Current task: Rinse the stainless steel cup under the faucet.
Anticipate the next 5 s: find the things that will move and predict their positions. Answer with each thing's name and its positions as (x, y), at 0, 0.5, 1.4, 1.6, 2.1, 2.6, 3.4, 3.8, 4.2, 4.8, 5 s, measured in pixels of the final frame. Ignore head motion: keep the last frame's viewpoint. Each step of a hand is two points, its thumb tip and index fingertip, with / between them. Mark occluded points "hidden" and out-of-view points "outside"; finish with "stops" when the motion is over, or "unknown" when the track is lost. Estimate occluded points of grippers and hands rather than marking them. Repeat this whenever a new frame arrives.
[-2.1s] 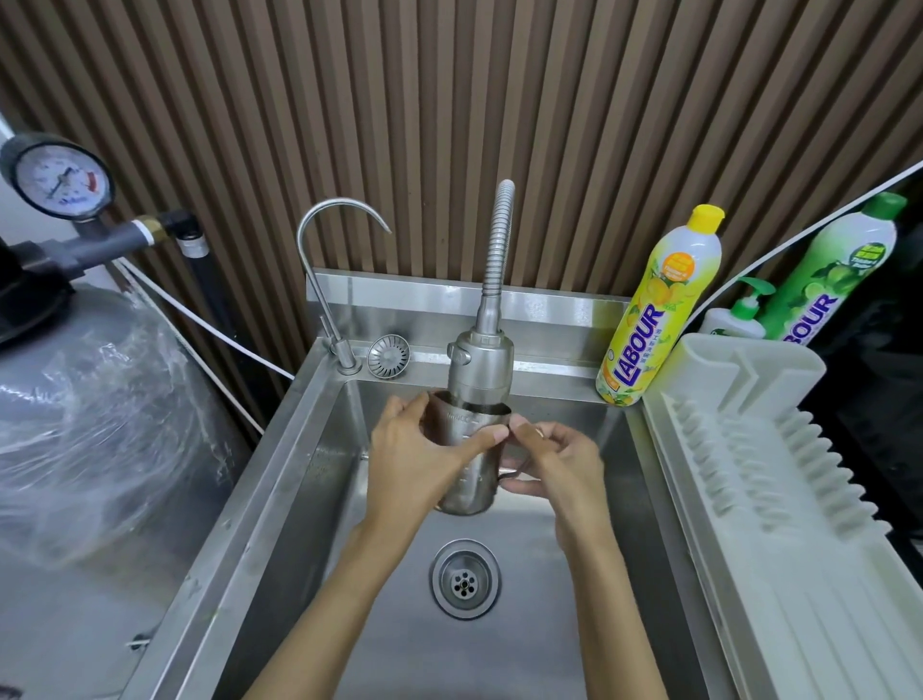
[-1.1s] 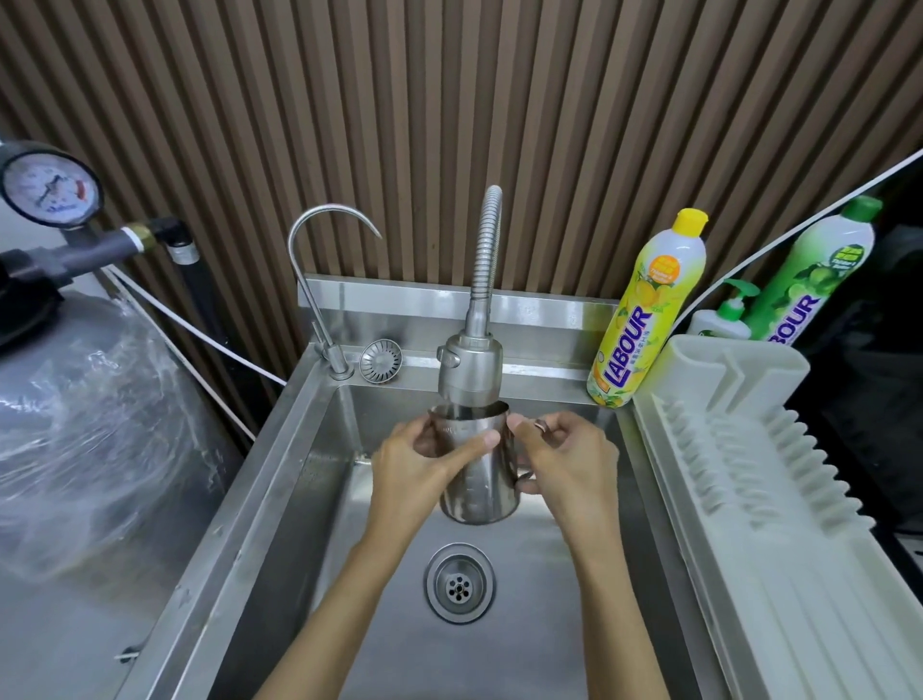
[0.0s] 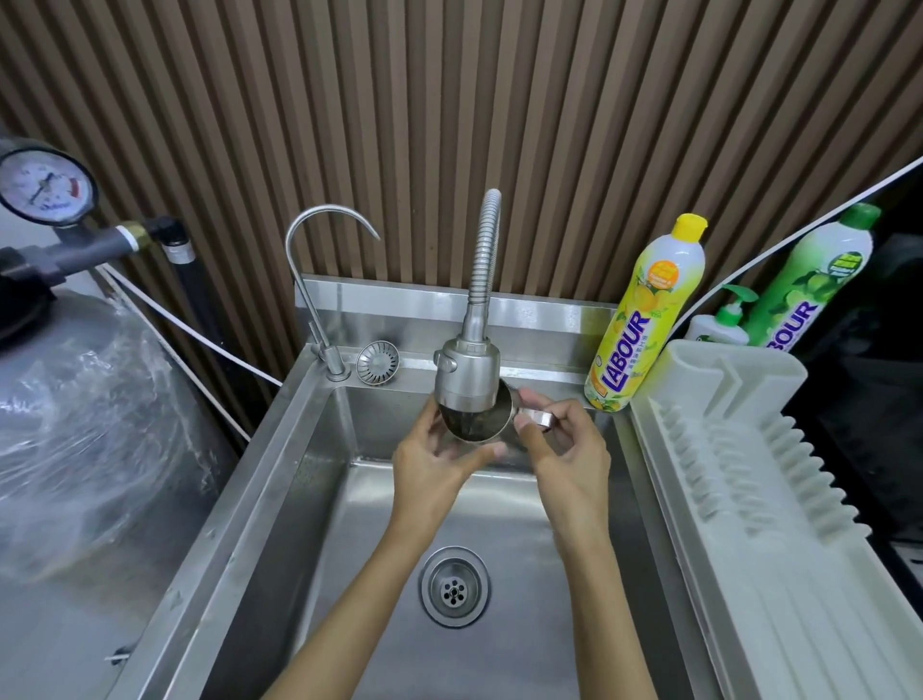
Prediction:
small stainless steel cup with handle: (479, 419) (443, 451) (444, 420) (458, 456) (465, 412) (465, 461) (508, 387) (477, 431) (458, 432) (487, 458) (469, 423)
left hand: (501, 460)/(466, 404) (487, 437)/(428, 392) (491, 442)/(428, 359) (499, 446)/(452, 404) (492, 443)/(446, 362) (486, 454)/(459, 417) (473, 464)/(482, 455) (492, 471)/(467, 416) (479, 471)/(433, 392) (509, 460)/(479, 425) (499, 458)/(464, 396)
right hand: (520, 417)/(530, 428) (486, 426)/(487, 446) (486, 427)/(487, 449) (500, 419)/(515, 446) (493, 416)/(513, 435) (498, 429)/(516, 450) (492, 417)/(477, 393) (506, 428)/(525, 433) (492, 451)/(520, 466) (517, 428)/(534, 450) (505, 423)/(523, 434)

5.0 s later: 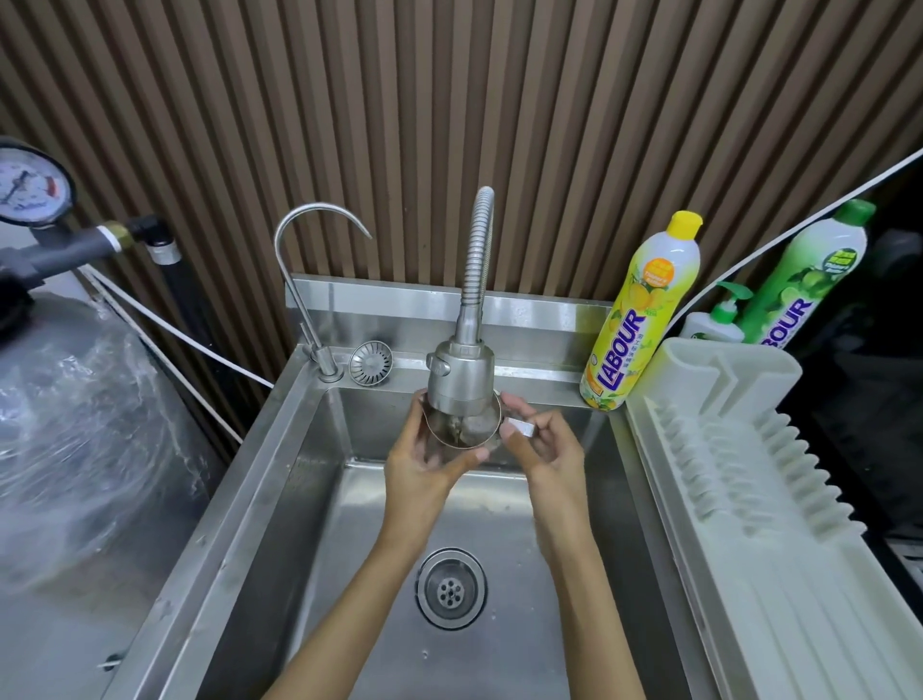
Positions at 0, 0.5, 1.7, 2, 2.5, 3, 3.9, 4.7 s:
small stainless steel cup with handle: (463, 426) (458, 464) (469, 422) (452, 426) (476, 435) (439, 434) (445, 438) (443, 426)
left hand: (494, 460)/(458, 397) (503, 460)/(436, 405) (500, 457)/(465, 399) (482, 457)/(426, 372) (503, 464)/(474, 424) (482, 459)/(421, 376) (483, 459)/(419, 380) (480, 455)/(431, 371)
right hand: (499, 425)/(518, 437) (502, 428)/(508, 449) (506, 419)/(518, 423) (485, 436)/(490, 447) (505, 420)/(520, 435) (478, 439)/(487, 458) (488, 442)/(482, 455) (477, 438)/(489, 452)

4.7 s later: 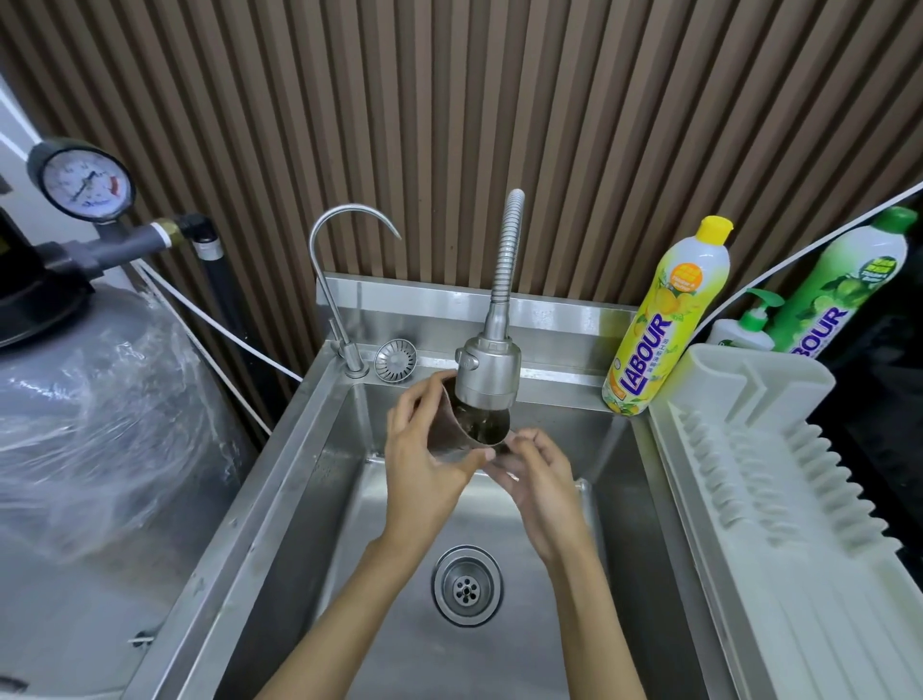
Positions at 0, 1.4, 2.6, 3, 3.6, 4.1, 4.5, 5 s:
small stainless steel cup with handle: (467, 421) (501, 453) (492, 411) (469, 446) (474, 412) (496, 461) (475, 410) (496, 461)
left hand: (503, 451)/(459, 366) (523, 459)/(490, 431) (513, 449)/(479, 385) (513, 439)/(456, 390) (501, 445)/(461, 365) (507, 436)/(485, 417) (507, 438)/(465, 362) (514, 442)/(488, 424)
right hand: (500, 434)/(512, 449) (530, 422)/(544, 434) (529, 415)/(539, 424) (516, 425)/(511, 444) (506, 425)/(518, 437) (527, 410)/(542, 439) (512, 412)/(527, 426) (526, 412)/(542, 442)

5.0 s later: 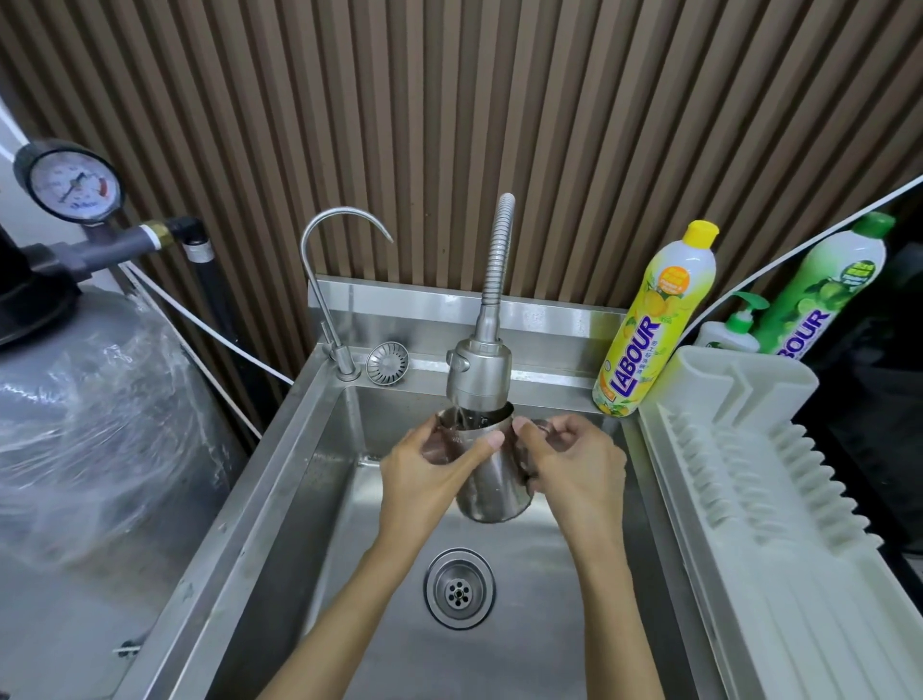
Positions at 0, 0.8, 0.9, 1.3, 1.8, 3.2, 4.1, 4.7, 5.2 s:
small stainless steel cup with handle: (487, 462) (470, 457) (488, 459) (476, 407) (481, 458) (466, 408) (473, 415) (496, 447) (459, 423)
left hand: (506, 443)/(480, 426) (509, 433)/(467, 404) (509, 440)/(485, 417) (506, 437)/(464, 363) (502, 449)/(477, 419) (496, 447)/(455, 361) (499, 450)/(460, 372) (505, 459)/(490, 421) (505, 439)/(444, 364)
right hand: (517, 414)/(533, 443) (511, 416)/(521, 443) (520, 409)/(537, 439) (512, 414)/(527, 424) (509, 421)/(526, 448) (500, 425)/(513, 439) (508, 428)/(521, 443) (521, 419)/(542, 438) (498, 427)/(503, 448)

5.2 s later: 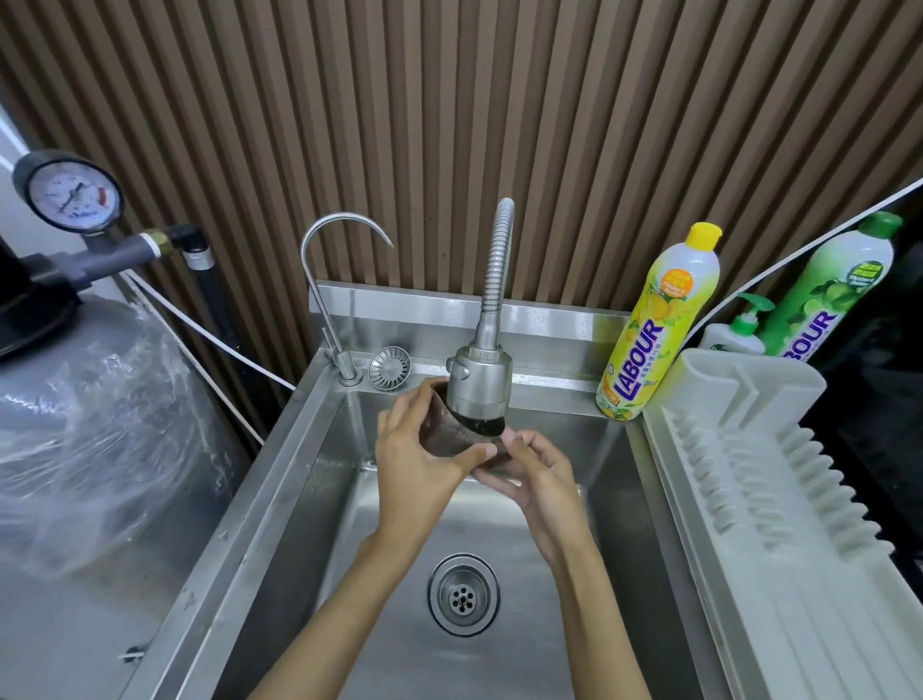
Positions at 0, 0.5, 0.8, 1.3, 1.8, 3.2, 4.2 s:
small stainless steel cup with handle: (460, 430) (494, 437) (510, 419) (531, 381) (475, 444) (483, 422) (472, 425)
left hand: (507, 446)/(444, 370) (499, 469)/(490, 431) (503, 477)/(503, 455) (502, 470)/(500, 449) (501, 479)/(468, 424) (510, 460)/(475, 395) (502, 459)/(458, 379)
right hand: (499, 434)/(505, 455) (513, 418)/(525, 430) (504, 420)/(500, 416) (507, 413)/(495, 397) (509, 451)/(534, 464) (523, 421)/(539, 432) (510, 435)/(526, 446)

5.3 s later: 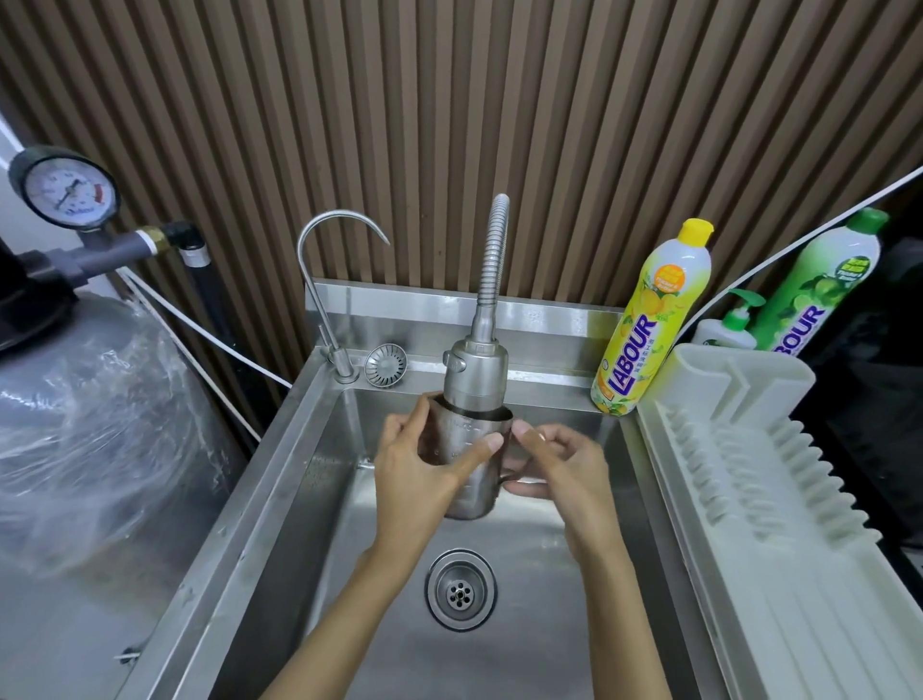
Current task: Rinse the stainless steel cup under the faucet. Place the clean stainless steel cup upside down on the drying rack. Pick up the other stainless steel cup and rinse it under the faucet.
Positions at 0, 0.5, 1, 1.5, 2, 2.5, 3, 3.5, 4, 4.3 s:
small stainless steel cup with handle: (467, 456) (489, 470) (485, 492) (750, 428) (770, 464) (755, 462) (755, 462) (755, 462) (755, 462) hidden
stainless steel cup with handle and spout: hidden hidden outside outside outside outside outside outside outside (872, 483)
left hand: (499, 441)/(450, 400) (525, 473)/(507, 432) (533, 452)/(515, 455) (761, 430)/(748, 389) (848, 470)/(791, 431) (915, 470)/outside outside outside outside outside/(880, 441)
right hand: (514, 425)/(519, 449) (524, 481)/(525, 491) (521, 467)/(528, 457) (749, 454)/(778, 407) (790, 470)/(805, 443) (884, 491)/(870, 457) outside outside outside outside

